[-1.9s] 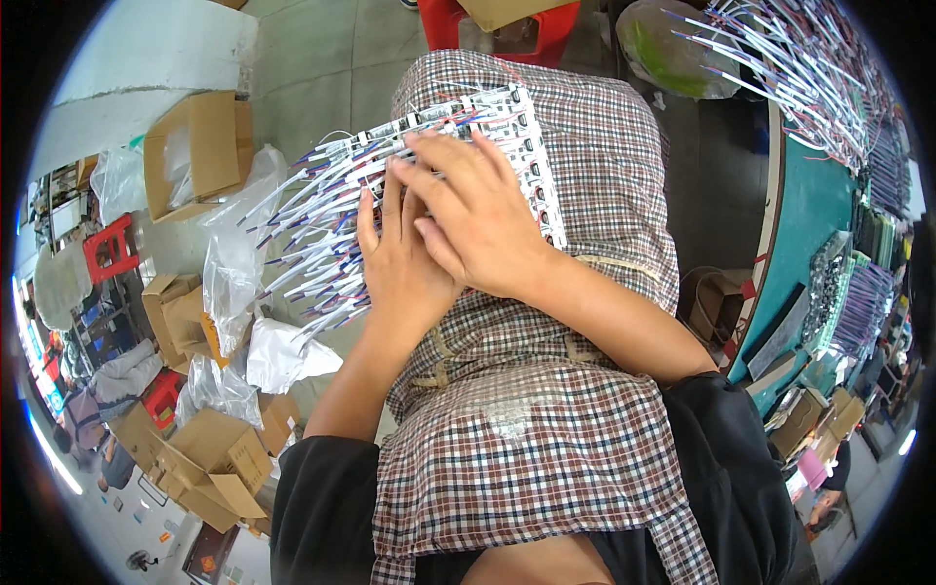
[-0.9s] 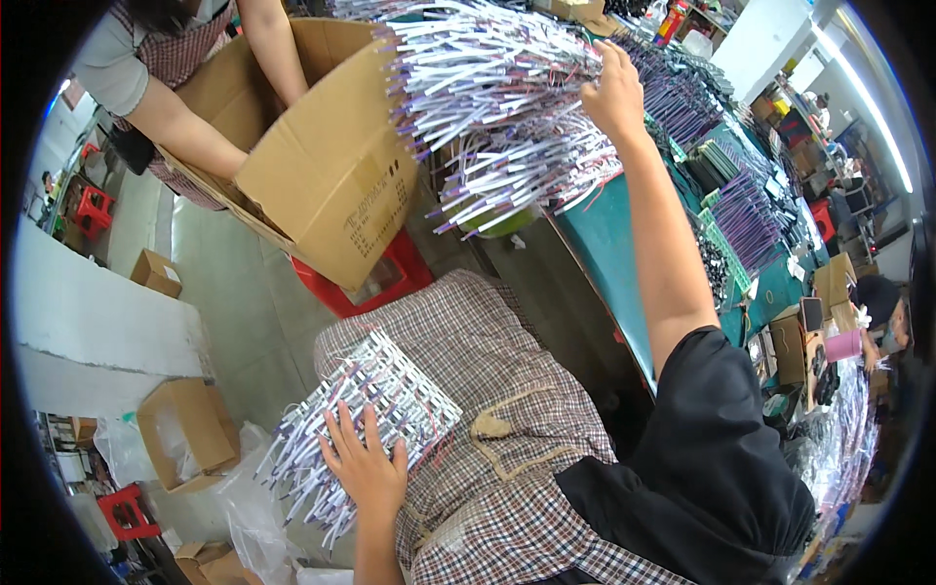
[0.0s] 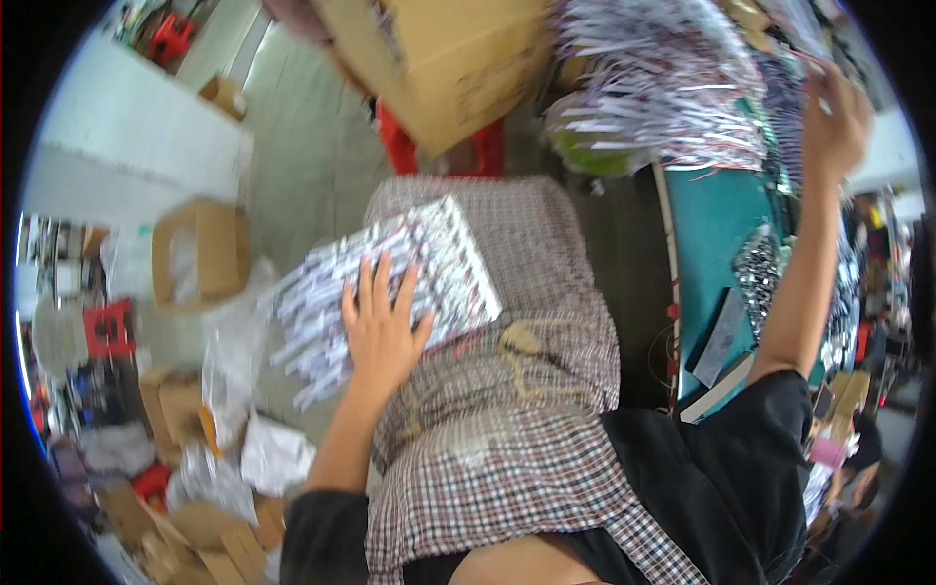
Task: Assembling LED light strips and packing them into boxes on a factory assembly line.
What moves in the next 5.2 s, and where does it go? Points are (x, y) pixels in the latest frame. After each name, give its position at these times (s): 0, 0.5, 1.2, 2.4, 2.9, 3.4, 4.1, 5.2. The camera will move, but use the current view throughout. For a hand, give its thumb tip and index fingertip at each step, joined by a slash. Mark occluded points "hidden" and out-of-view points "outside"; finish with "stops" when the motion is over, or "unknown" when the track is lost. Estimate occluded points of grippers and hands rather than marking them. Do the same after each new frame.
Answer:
stack of white wired LED circuit boards: (398, 285) (398, 285) (398, 285) (398, 285) (398, 285) (398, 285) (398, 285) (378, 300)
single white wired LED circuit board panel: (804, 44) (377, 217) (385, 288) (389, 293) (390, 299) (380, 301) (380, 298) (389, 298)
left hand: (426, 315)/(410, 268) (437, 310)/(420, 269) (433, 365)/(436, 338) (361, 297)/(362, 270) (352, 317)/(338, 299) (380, 353)/(364, 324) (380, 364)/(370, 315) (403, 314)/(362, 281)
right hand: (809, 73)/(816, 62) (512, 225)/(477, 199) (446, 334)/(417, 320) (424, 354)/(388, 279) (425, 357)/(387, 281) (423, 363)/(383, 283) (406, 357)/(389, 280) (433, 213)/(402, 246)

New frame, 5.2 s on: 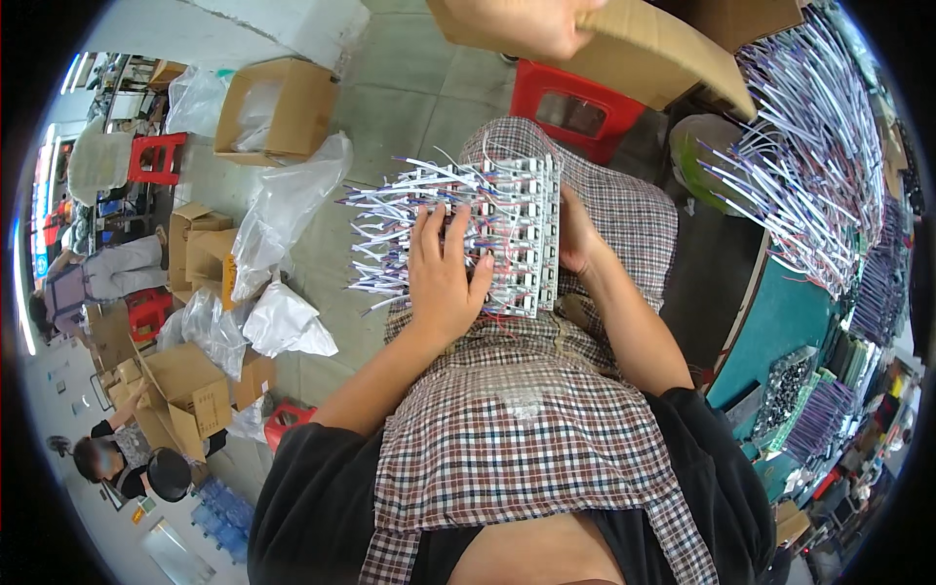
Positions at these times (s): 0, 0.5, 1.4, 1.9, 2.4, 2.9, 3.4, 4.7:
stack of white wired LED circuit boards: (475, 241) (461, 250) (620, 73) (785, 20) outside (698, 3) (696, 3) (627, 43)
single white wired LED circuit board panel: (475, 234) (461, 247) (618, 53) (785, 2) outside hidden hidden hidden
left hand: (488, 260)/(462, 212) (494, 307)/(464, 264) (660, 249)/(705, 227) unknown
right hand: (553, 173)/(506, 188) (461, 198)/(446, 201) (648, 113)/(612, 112) (901, 193)/(885, 181) (843, 90)/(821, 87) (777, 38)/(750, 44) outside (709, 105)/(631, 30)

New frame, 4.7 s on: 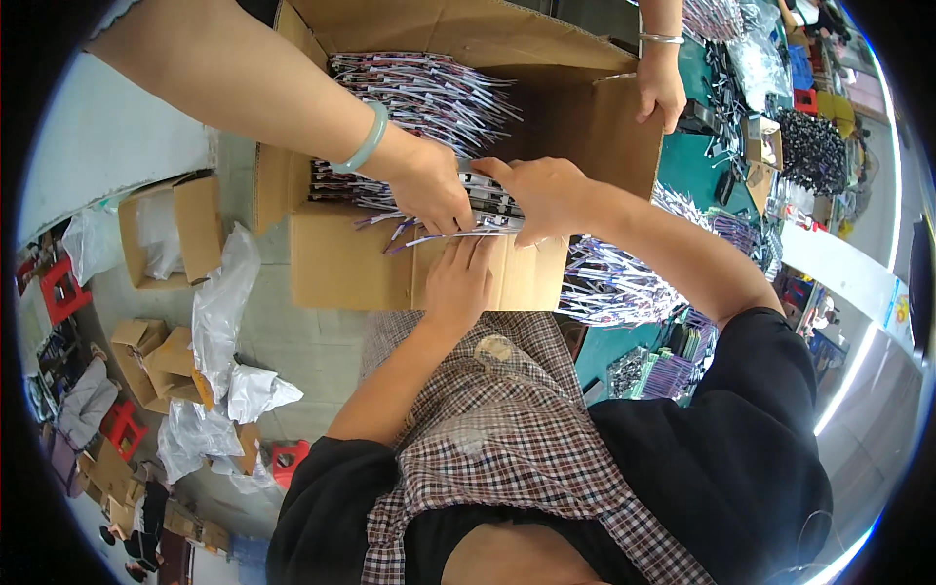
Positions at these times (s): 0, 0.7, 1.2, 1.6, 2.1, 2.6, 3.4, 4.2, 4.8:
stack of white wired LED circuit boards: (475, 202) (460, 195) (449, 203) (463, 205) (463, 201) (465, 197) (475, 198) (477, 200) (485, 205)
left hand: (483, 266)/(489, 231) (415, 225)/(390, 192) (428, 228)/(439, 170) (436, 225)/(441, 172) (436, 222)/(439, 171) (439, 214)/(439, 168) (406, 207)/(392, 147) (466, 204)/(489, 182) (469, 208)/(495, 179)
right hand: (532, 242)/(477, 171) (514, 231)/(493, 175) (512, 236)/(489, 185) (545, 247)/(530, 191) (540, 236)/(531, 187) (548, 236)/(530, 184) (544, 241)/(539, 188) (540, 247)/(548, 166) (536, 248)/(540, 180)

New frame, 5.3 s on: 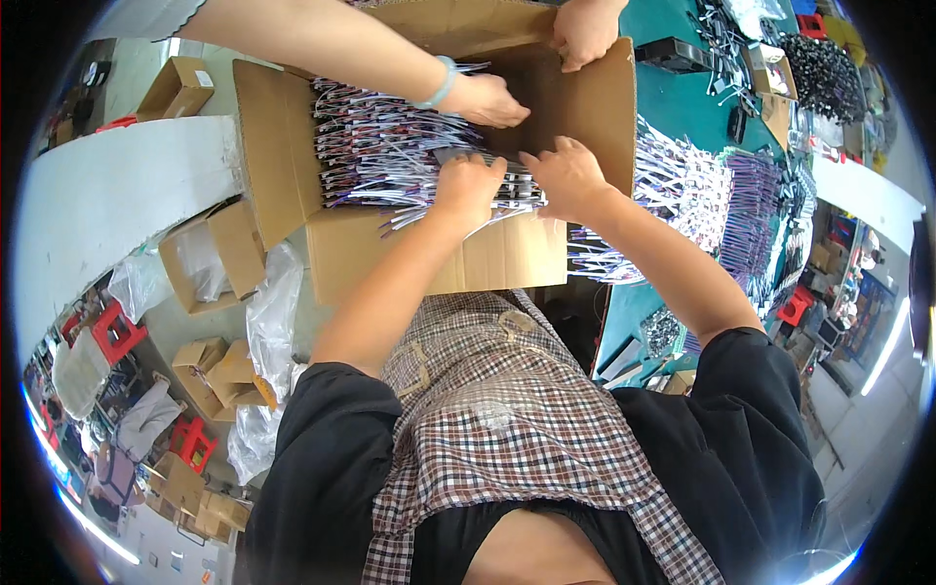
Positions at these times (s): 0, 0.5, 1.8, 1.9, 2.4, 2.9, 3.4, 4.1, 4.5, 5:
stack of white wired LED circuit boards: (475, 190) (453, 194) (442, 181) (441, 180) (440, 178) (444, 171) (454, 148) (462, 172) (481, 193) (461, 186)
left hand: (483, 196)/(495, 167) (486, 155)/(460, 164) (386, 174)/(384, 165) (385, 179)/(379, 167) (395, 194)/(379, 180) (398, 190)/(378, 174) (327, 197)/(337, 176) (442, 135)/(421, 122) (420, 166)/(400, 148) (399, 171)/(383, 150)
right hand: (553, 222)/(534, 162) (535, 205)/(513, 168) (520, 197)/(504, 156) (521, 197)/(505, 155) (516, 189)/(501, 146) (532, 185)/(512, 139) (556, 180)/(541, 121) (539, 210)/(507, 161) (520, 217)/(494, 174) (516, 219)/(489, 175)

